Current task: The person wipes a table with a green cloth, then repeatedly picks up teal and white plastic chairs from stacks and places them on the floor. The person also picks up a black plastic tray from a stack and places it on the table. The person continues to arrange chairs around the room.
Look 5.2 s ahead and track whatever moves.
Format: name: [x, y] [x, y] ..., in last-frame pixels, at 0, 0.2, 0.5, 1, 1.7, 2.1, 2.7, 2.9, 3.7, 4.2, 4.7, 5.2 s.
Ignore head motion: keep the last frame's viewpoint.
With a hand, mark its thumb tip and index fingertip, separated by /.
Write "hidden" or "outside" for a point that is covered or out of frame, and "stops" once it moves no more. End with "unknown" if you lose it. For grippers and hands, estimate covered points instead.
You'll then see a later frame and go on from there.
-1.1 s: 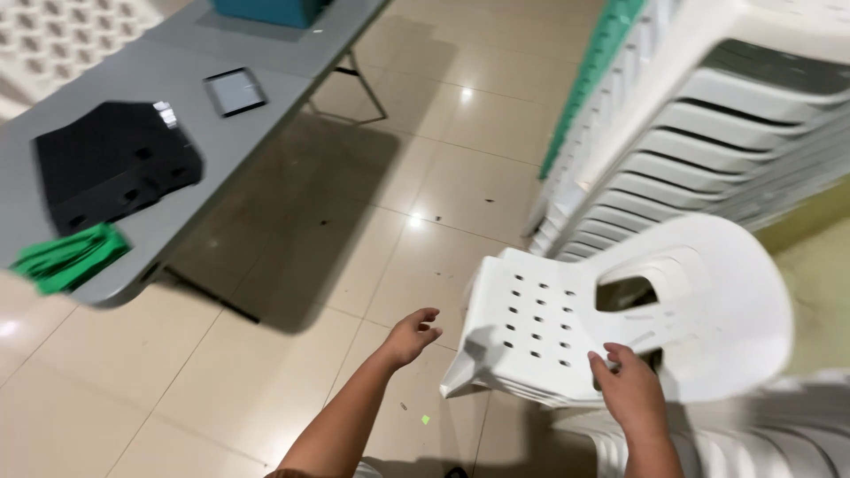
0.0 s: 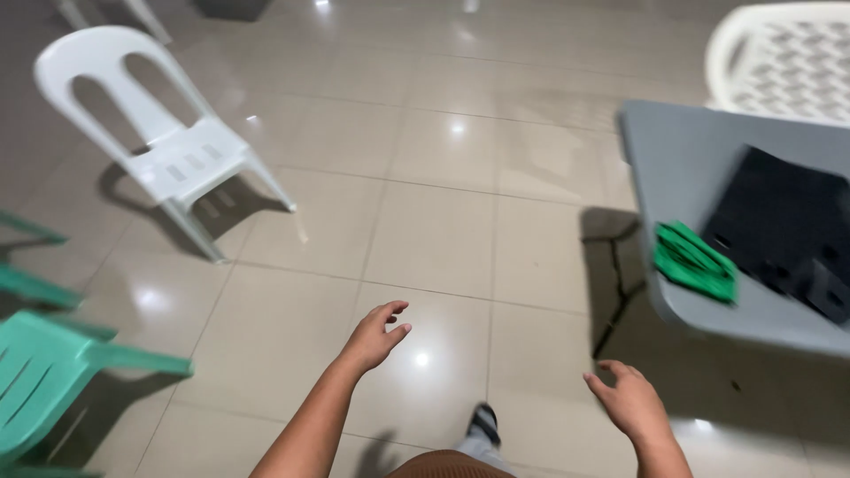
white plastic chair with slotted seat: [173, 143] [173, 143] [173, 143] [173, 143] [173, 143] [173, 143] [173, 143] [173, 143] [87, 196] [82, 206] [89, 228] [140, 321]
left hand: [407, 326]/[404, 305] [358, 318]/[349, 296] [294, 318]/[280, 302] [204, 318]/[190, 309] [214, 212]/[198, 205] [170, 208]/[148, 214] [185, 195]/[173, 216] [186, 172]/[178, 195] [151, 143]/[151, 165] [110, 156]/[110, 184] [117, 200]/[117, 216] [148, 286]/[153, 300]
right hand: [589, 375]/[604, 363] [537, 324]/[550, 310] [436, 272]/[441, 253] [319, 241]/[324, 226] [287, 141]/[285, 133] [202, 128]/[185, 124] [126, 142]/[99, 149] [98, 144]/[72, 155] [58, 164]/[36, 175] [69, 161]/[70, 170] [60, 194]/[61, 196] [86, 283]/[85, 284]

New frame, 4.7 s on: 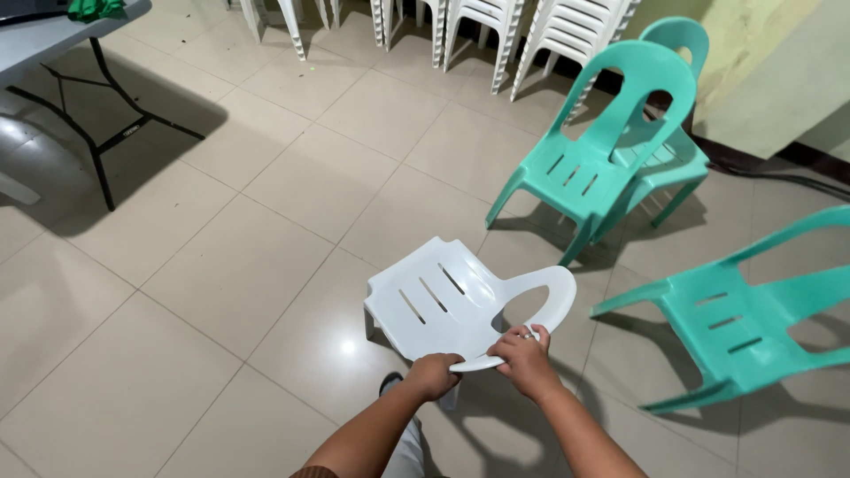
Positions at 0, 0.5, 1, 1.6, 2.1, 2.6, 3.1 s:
white plastic chair with slotted seat: [461, 309] [415, 214] [382, 152] [348, 92] [332, 67] [331, 21] outside
left hand: [456, 378]/[459, 363] [423, 264]/[426, 262] [389, 178]/[392, 179] [336, 80]/[338, 88] [315, 36]/[318, 47] outside outside
right hand: [498, 367]/[491, 354] [448, 237]/[443, 228] [411, 147]/[405, 141] [342, 45]/[338, 36] [318, 14]/[318, 4] [343, 14]/outside outside

